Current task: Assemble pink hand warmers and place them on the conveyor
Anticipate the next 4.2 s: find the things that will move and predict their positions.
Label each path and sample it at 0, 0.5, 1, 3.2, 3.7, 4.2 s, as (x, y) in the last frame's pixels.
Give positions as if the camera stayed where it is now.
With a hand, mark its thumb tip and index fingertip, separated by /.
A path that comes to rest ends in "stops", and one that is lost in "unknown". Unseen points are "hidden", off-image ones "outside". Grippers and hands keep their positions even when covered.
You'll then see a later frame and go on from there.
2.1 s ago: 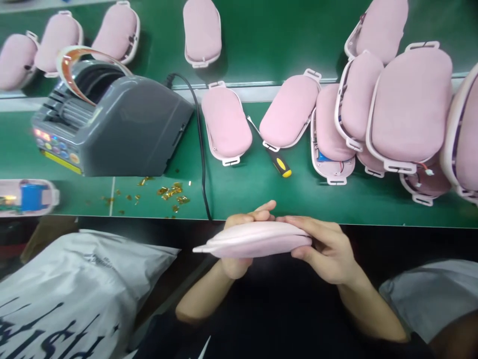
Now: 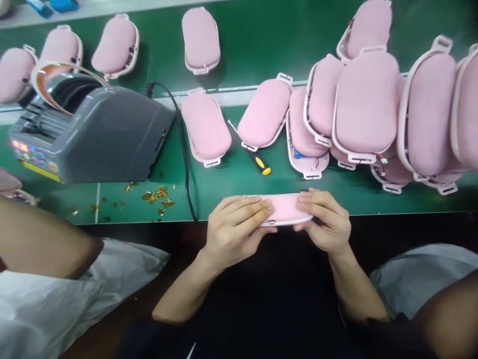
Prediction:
pink hand warmer: (284, 209) (277, 205) (278, 207) (309, 19) stops
pink hand warmer: (201, 40) (201, 40) (201, 40) outside (230, 226) (253, 232)
left hand: (277, 222)/(275, 209) (254, 222)/(253, 204) (253, 229)/(252, 214) (218, 189)/(212, 171) (245, 256)/(220, 193) (221, 231)/(258, 219)
right hand: (292, 218)/(295, 206) (297, 215)/(295, 200) (294, 213)/(280, 204) (186, 36)/(198, 8) (223, 293)/(219, 200) (272, 196)/(261, 177)

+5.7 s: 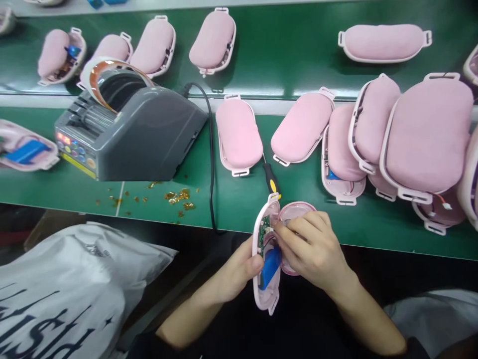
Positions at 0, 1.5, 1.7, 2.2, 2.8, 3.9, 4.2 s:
pink hand warmer: (275, 249) (279, 250) (285, 251) (283, 243) (284, 250) stops
left hand: (259, 258)/(281, 225) (288, 270)/(292, 229) (291, 269)/(291, 229) (267, 238)/(290, 225) (261, 226)/(285, 223) (263, 226)/(288, 223) (267, 225)/(290, 228)
right hand: (278, 230)/(272, 223) (289, 228)/(286, 234) (286, 221)/(288, 222) (308, 249)/(290, 245) (287, 228)/(276, 226) (285, 222)/(279, 218) (287, 218)/(283, 222)

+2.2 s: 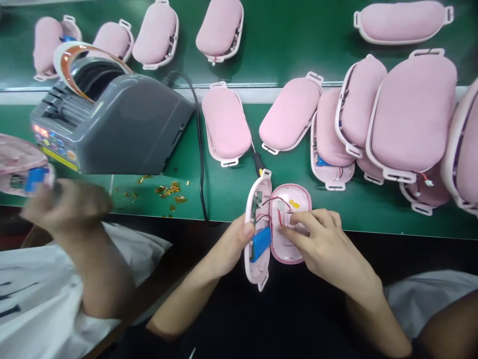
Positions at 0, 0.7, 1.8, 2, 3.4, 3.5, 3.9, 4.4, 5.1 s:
pink hand warmer: (274, 228) (274, 234) (272, 234) (272, 235) (278, 222) (273, 223) (269, 230) (266, 232) (265, 234)
left hand: (254, 222)/(280, 211) (249, 211)/(276, 209) (252, 211)/(279, 209) (255, 209)/(280, 214) unknown
right hand: (300, 234)/(282, 231) (276, 213)/(265, 211) (275, 207)/(269, 204) (276, 203)/(273, 208) (302, 231)/(316, 201) (298, 232)/(310, 206) (290, 234)/(293, 217) (284, 239)/(285, 220) (284, 241)/(286, 231)

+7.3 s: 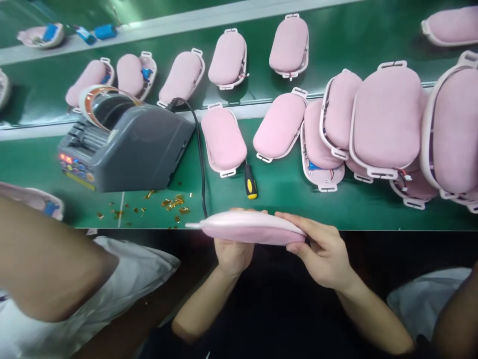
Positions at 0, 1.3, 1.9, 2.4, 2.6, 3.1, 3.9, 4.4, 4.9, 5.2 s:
pink hand warmer: (252, 227) (270, 252) (279, 223) (274, 210) (279, 215) (278, 209) outside (393, 26) stops
pink hand warmer: (289, 46) (289, 46) (289, 46) (289, 46) (289, 46) (289, 46) (289, 46) (289, 46) outside hidden
right hand: (286, 245)/(282, 214) (296, 262)/(302, 229) (289, 232)/(290, 215) (291, 222)/(289, 205) (286, 221)/(285, 208) (282, 216)/(281, 205) outside outside (327, 38)/(340, 25) outside

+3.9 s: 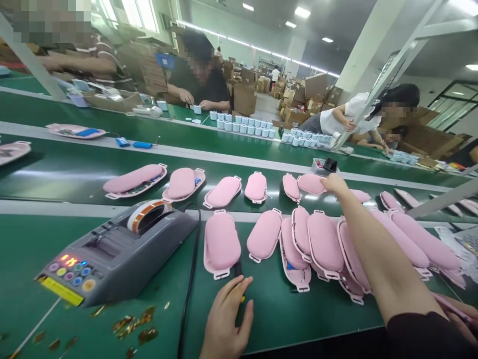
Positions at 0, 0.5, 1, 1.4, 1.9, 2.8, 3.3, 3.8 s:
pink hand warmer: (291, 186) (291, 186) (293, 182) (297, 179) (243, 333) (247, 338) stops
left hand: (247, 301)/(250, 280) (250, 294)/(257, 278) (252, 299)/(257, 285) (243, 299)/(245, 280) (226, 353)/(254, 335) (231, 335)/(247, 315) unknown
right hand: (316, 179)/(322, 177) (290, 180)/(294, 176) (288, 191)/(293, 186) (299, 186)/(292, 170) (267, 328)/(258, 288) outside outside (258, 358)/outside

